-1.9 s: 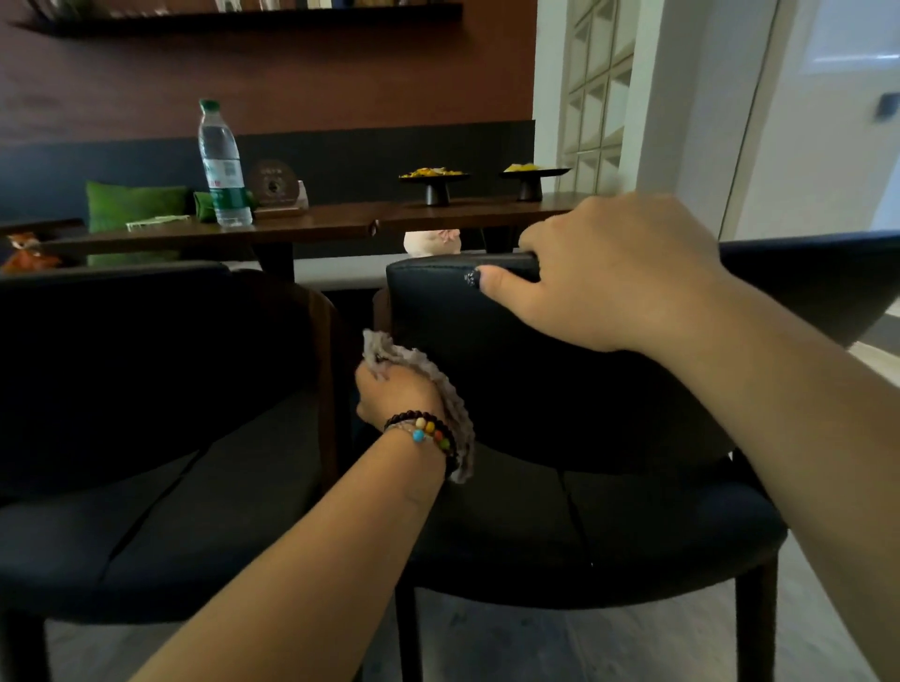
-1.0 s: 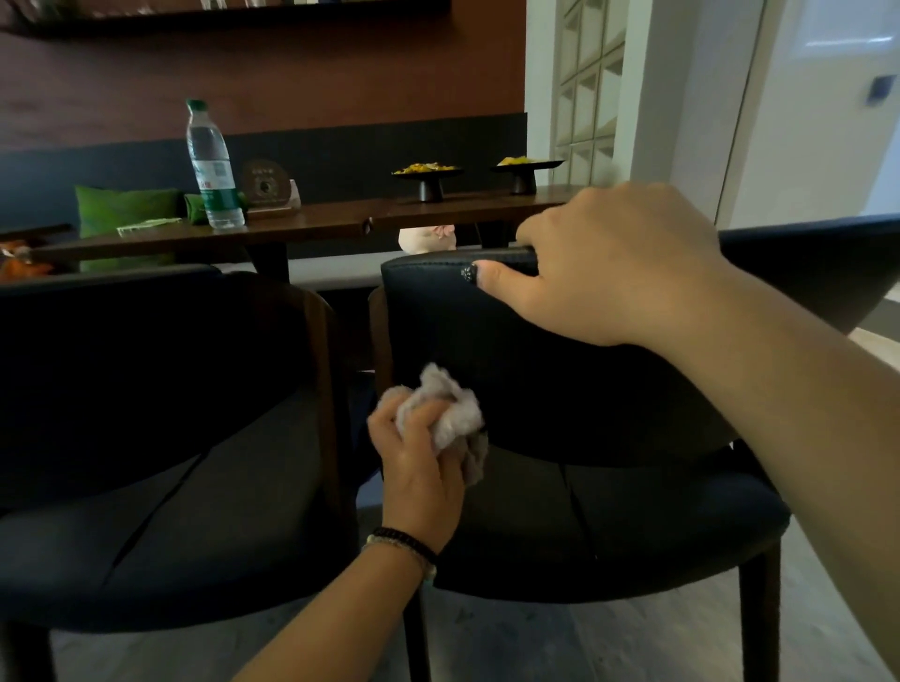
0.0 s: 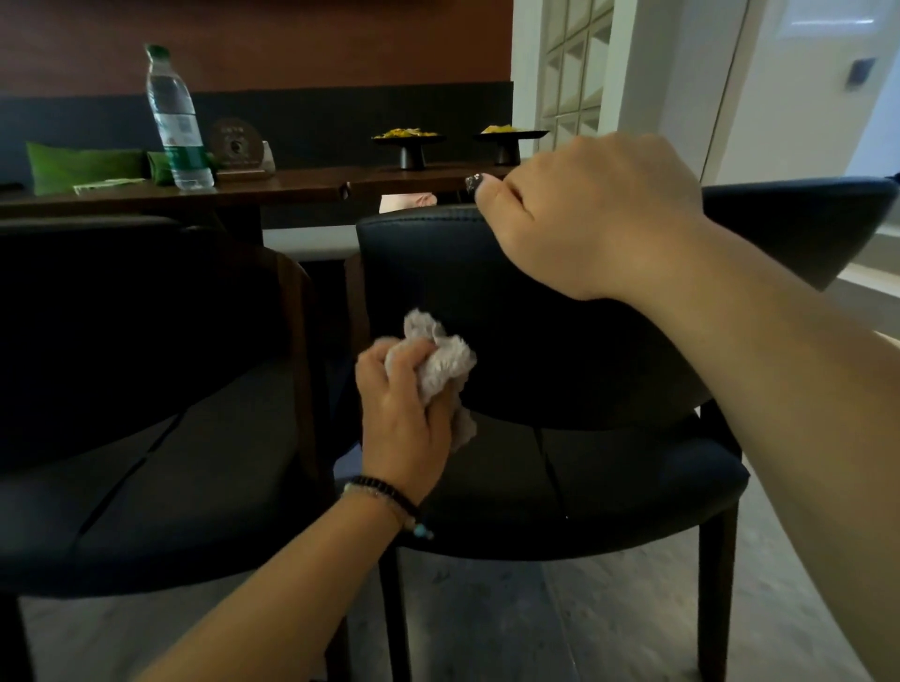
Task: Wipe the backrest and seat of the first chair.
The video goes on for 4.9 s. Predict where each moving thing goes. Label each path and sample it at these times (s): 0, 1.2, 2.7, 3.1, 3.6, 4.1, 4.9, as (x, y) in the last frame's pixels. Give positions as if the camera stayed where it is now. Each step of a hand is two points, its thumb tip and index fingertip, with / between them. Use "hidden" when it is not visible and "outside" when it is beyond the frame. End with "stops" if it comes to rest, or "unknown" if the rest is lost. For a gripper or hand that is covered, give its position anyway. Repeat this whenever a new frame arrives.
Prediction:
grey cleaning cloth: (440, 366) (450, 484) (499, 501) (547, 495) (474, 505) (578, 478) (562, 479)
left hand: (443, 375)/(430, 346) (438, 501)/(421, 491) (416, 496)/(421, 515) (418, 503)/(412, 517) (419, 505)/(435, 513) (421, 500)/(421, 509) (418, 502)/(418, 514)
right hand: (467, 169)/(530, 232) (457, 494)/(476, 463) (471, 545)/(482, 487) (542, 516)/(541, 479) (443, 538)/(451, 496) (549, 496)/(567, 461) (548, 468)/(557, 461)

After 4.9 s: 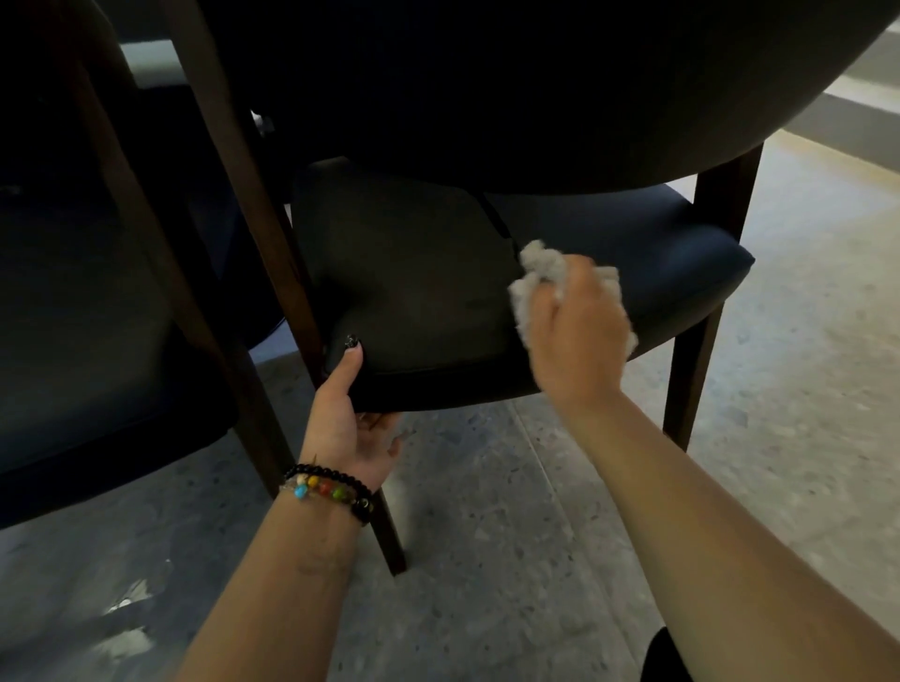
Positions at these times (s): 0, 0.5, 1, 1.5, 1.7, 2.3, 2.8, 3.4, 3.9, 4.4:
grey cleaning cloth: (555, 288) (561, 285) (463, 316) (596, 295) (684, 269) (695, 333) (617, 354) (617, 306) (408, 355) (488, 350)
left hand: (368, 350)/(371, 368) (368, 349)/(366, 369) (367, 343)/(390, 359) (415, 342)/(411, 361) (417, 344)/(415, 362) (423, 343)/(418, 358) (421, 343)/(413, 361) (397, 350)/(405, 367) (322, 392)/(382, 408) (346, 352)/(378, 392)
right hand: (539, 273)/(545, 269) (525, 272)/(563, 247) (404, 346)/(416, 308) (588, 346)/(566, 299) (692, 286)/(682, 257) (736, 303)/(732, 278) (650, 340)/(627, 326) (616, 310)/(635, 260) (392, 395)/(390, 342) (506, 399)/(457, 352)

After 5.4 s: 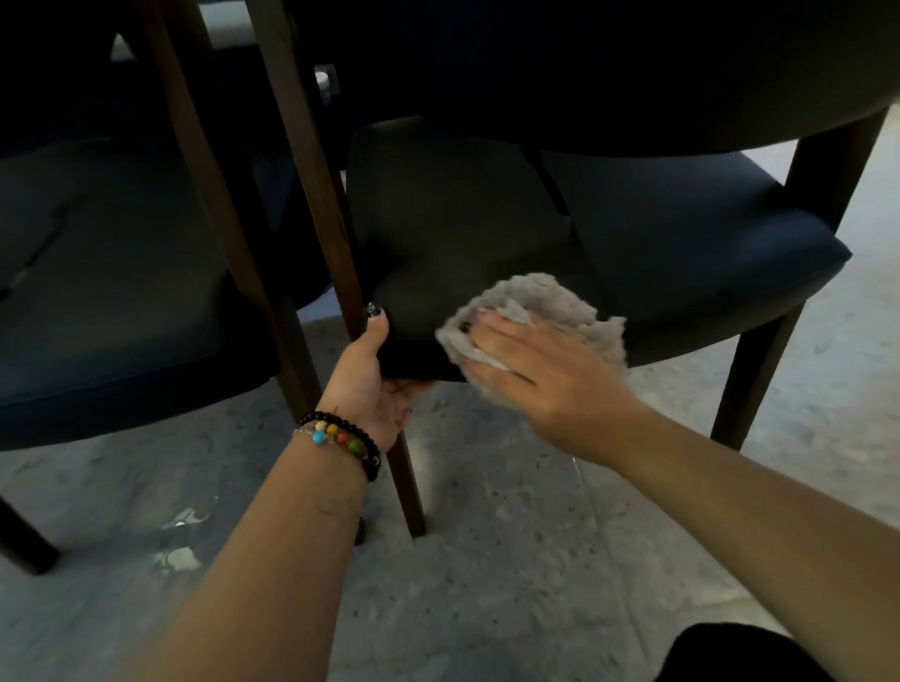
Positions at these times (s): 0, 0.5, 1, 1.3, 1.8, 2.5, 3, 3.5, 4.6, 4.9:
grey cleaning cloth: (527, 321) (565, 320) (681, 294) (461, 236) (483, 266) (620, 254) (537, 257) (522, 263) (756, 252) (676, 245)
left hand: (390, 316)/(411, 334) (386, 313)/(400, 338) (384, 311)/(395, 340) (384, 314)/(402, 336) (384, 314)/(408, 336) (386, 314)/(404, 340) (392, 314)/(402, 339) (394, 314)/(406, 339) (460, 307)/(466, 339) (463, 306)/(468, 336)
right hand: (514, 383)/(472, 343) (554, 372)/(517, 333) (646, 282)/(677, 239) (448, 225)/(455, 178) (467, 231)/(451, 244) (601, 223)/(589, 209) (540, 250)/(510, 238) (535, 294)/(493, 276) (729, 247)/(711, 232) (654, 207)/(681, 171)

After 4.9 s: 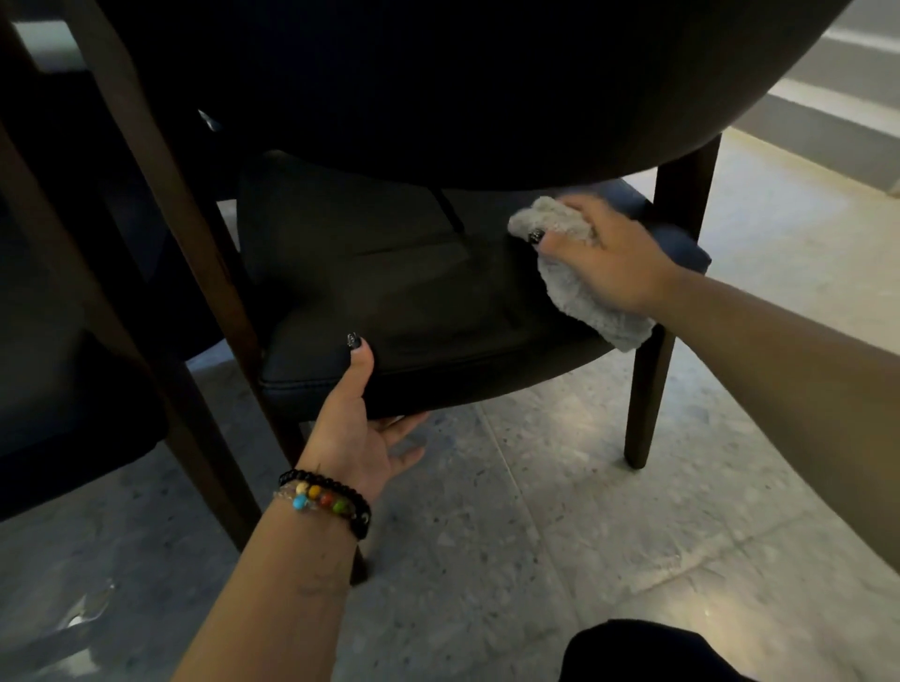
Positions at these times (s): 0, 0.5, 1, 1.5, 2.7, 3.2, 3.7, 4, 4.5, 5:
grey cleaning cloth: (570, 267) (479, 294) (636, 251) (445, 289) (341, 386) (157, 177) (239, 211) (241, 237) (326, 351) (446, 305)
left hand: (372, 344)/(385, 372) (371, 346)/(395, 373) (376, 346)/(390, 374) (374, 343)/(393, 367) (229, 399)/(312, 417) (155, 415)/(267, 418) (222, 379)/(280, 395) (270, 375)/(279, 400) (277, 384)/(279, 404) (267, 385)/(264, 378)
right hand: (545, 234)/(565, 199) (460, 303)/(467, 259) (626, 229)/(635, 233) (435, 287)/(423, 259) (361, 423)/(341, 377) (174, 257)/(160, 221) (211, 147)/(223, 166) (207, 175)/(204, 194) (370, 404)/(326, 345) (466, 342)/(446, 290)

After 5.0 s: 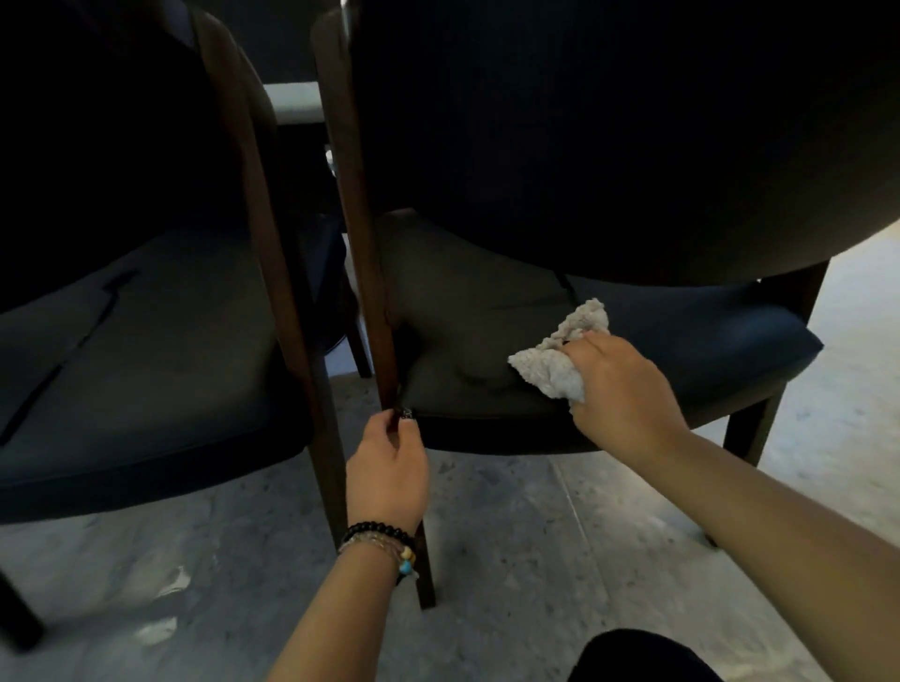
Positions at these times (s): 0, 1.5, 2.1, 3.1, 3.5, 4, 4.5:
grey cleaning cloth: (557, 357) outside outside (649, 64) (495, 146) (494, 110) (556, 154)
left hand: (400, 410)/(392, 402) outside outside outside/(348, 3) outside/(341, 21) outside/(345, 25) outside/(359, 11)
right hand: (573, 393)/(558, 344) outside outside (590, 35)/(584, 50) (469, 125)/(451, 152) (465, 68)/(454, 131) (512, 124)/(522, 176)

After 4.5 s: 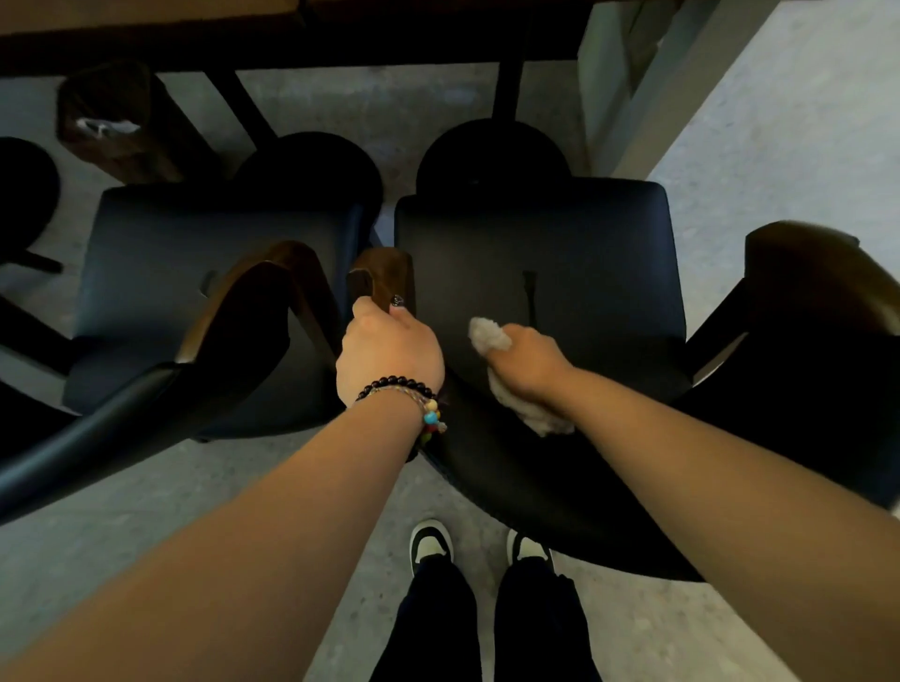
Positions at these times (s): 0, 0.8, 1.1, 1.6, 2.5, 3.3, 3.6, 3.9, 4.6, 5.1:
grey cleaning cloth: (503, 366) (488, 391) (494, 386) (498, 410) (537, 443) (570, 447) (694, 434) (762, 344) (716, 395) (815, 315)
left hand: (391, 299)/(381, 309) (390, 303)/(376, 313) (393, 304)/(381, 313) (392, 304)/(373, 309) (389, 305)/(369, 311) (484, 333)/(459, 277) (542, 423)/(536, 388) (538, 418)/(527, 385) (530, 414)/(519, 391) (529, 410)/(517, 390)
right hand: (480, 344)/(484, 363) (466, 374)/(472, 391) (483, 383)/(489, 391) (494, 421)/(510, 428) (543, 464)/(525, 440) (582, 458)/(571, 452) (709, 444)/(694, 445) (777, 362)/(771, 335) (608, 415)/(620, 404) (696, 357)/(699, 339)

